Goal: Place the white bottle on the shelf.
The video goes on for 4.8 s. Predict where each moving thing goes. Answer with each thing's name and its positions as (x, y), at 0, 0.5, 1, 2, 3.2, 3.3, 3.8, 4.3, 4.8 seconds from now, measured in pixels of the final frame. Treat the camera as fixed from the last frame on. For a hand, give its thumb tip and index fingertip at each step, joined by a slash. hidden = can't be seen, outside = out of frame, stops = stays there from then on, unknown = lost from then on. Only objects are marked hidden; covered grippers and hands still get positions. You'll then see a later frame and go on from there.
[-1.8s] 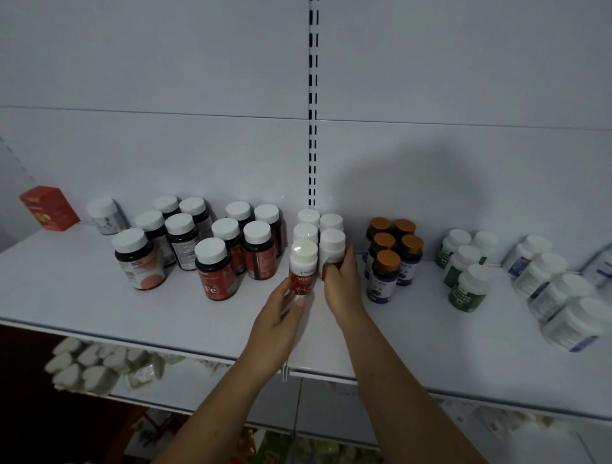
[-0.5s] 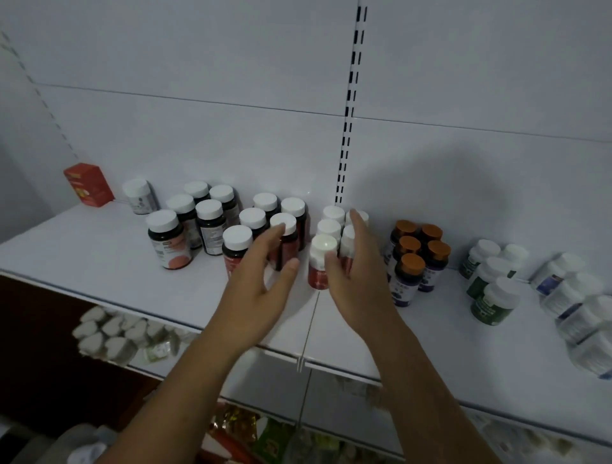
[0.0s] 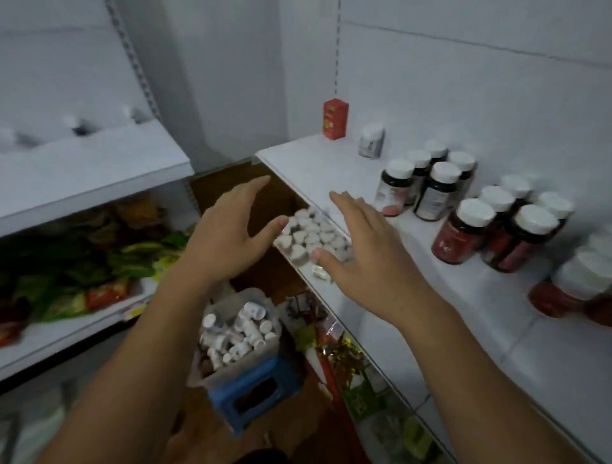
white jar with gold label: hidden hidden hidden (226, 195) outside outside hidden hidden hidden
white bottle with blue picture label: hidden hidden hidden (215, 167) outside outside hidden hidden hidden
left hand: (286, 215)/(268, 175) (174, 305)/(164, 292) (222, 342)/(210, 334) (202, 176)/(245, 185) outside outside unknown
right hand: (317, 247)/(332, 188) (210, 290)/(216, 267) (208, 334)/(216, 319) (250, 186)/(262, 180) outside outside unknown

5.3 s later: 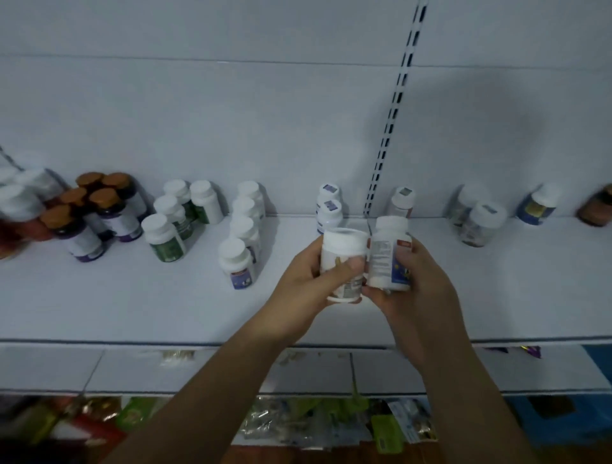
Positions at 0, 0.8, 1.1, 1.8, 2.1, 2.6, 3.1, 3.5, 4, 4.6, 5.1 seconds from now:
white jar with gold label: (343, 265) (207, 282) (208, 280) (221, 289) (246, 290) (199, 306) (206, 300) (288, 258) (511, 286) (540, 274) (498, 243)
white bottle with blue picture label: (390, 255) (284, 224) (281, 206) (277, 199) stops
white bottle with blue picture label: (237, 264) (237, 264) (237, 264) (254, 268) (290, 250) (278, 223) stops
left hand: (356, 261)/(359, 243) (241, 278)/(219, 259) (232, 287)/(220, 250) (245, 291)/(241, 268) (270, 293)/(263, 273) (222, 309)/(218, 282) (230, 300)/(227, 278) (261, 234)/(294, 227) (495, 274)/(510, 262) (551, 317)/(506, 264) (523, 310)/(485, 263)
right hand: (391, 250)/(379, 235) (277, 237)/(282, 215) (274, 216)/(278, 201) (259, 292)/(258, 262) (278, 266)/(291, 239) (284, 246)/(280, 226) (278, 239)/(284, 232) (320, 242)/(303, 235) (499, 298)/(514, 265) (526, 285)/(538, 261) (487, 258)/(501, 231)

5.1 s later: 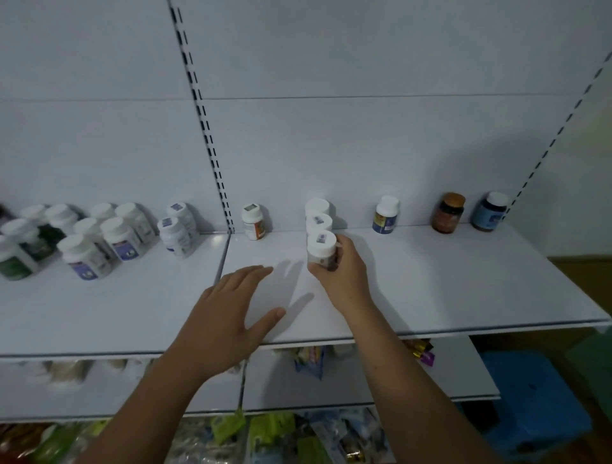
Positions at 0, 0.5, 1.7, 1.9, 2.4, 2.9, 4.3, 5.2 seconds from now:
left hand: (279, 307)/(271, 267) (238, 311)/(230, 271) unknown
right hand: (309, 264)/(328, 239) (314, 264)/(344, 229) outside outside outside outside outside outside

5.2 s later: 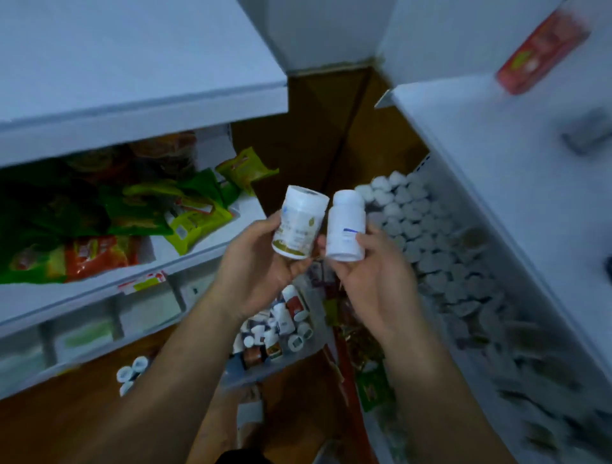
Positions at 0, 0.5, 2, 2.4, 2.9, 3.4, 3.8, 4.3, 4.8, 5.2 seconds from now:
white jar with gold label: (299, 223) (528, 244) hidden hidden hidden hidden hidden hidden hidden hidden
white bottle with thin blue stripe: (346, 226) outside hidden hidden hidden hidden hidden hidden hidden hidden
left hand: (288, 214)/(314, 211) (548, 239)/(581, 219) unknown
right hand: (350, 236)/(340, 215) outside unknown

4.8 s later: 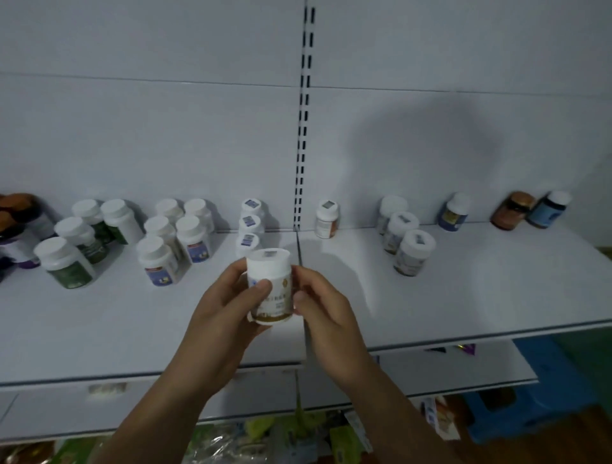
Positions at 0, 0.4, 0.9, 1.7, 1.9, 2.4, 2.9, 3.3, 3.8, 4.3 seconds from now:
white jar with gold label: (270, 286) (444, 297) (434, 229) (438, 216) (438, 216) hidden hidden hidden hidden hidden
left hand: (272, 287)/(272, 263) (448, 312)/(439, 270) (443, 301)/(411, 246) (407, 298)/(370, 248) (366, 292)/(325, 239) outside unknown
right hand: (295, 292)/(286, 269) (422, 318)/(440, 285) (423, 242)/(429, 231) (465, 249)/(463, 230) (432, 269)/(425, 230) outside unknown

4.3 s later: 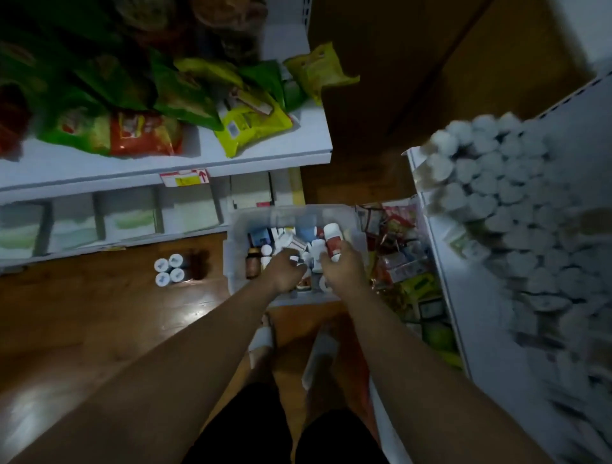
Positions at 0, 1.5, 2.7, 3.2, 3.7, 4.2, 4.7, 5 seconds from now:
white bottle with red label: (334, 241) (578, 42) hidden hidden outside hidden hidden hidden
left hand: (305, 265)/(304, 265) outside unknown
right hand: (319, 252)/(330, 245) outside unknown

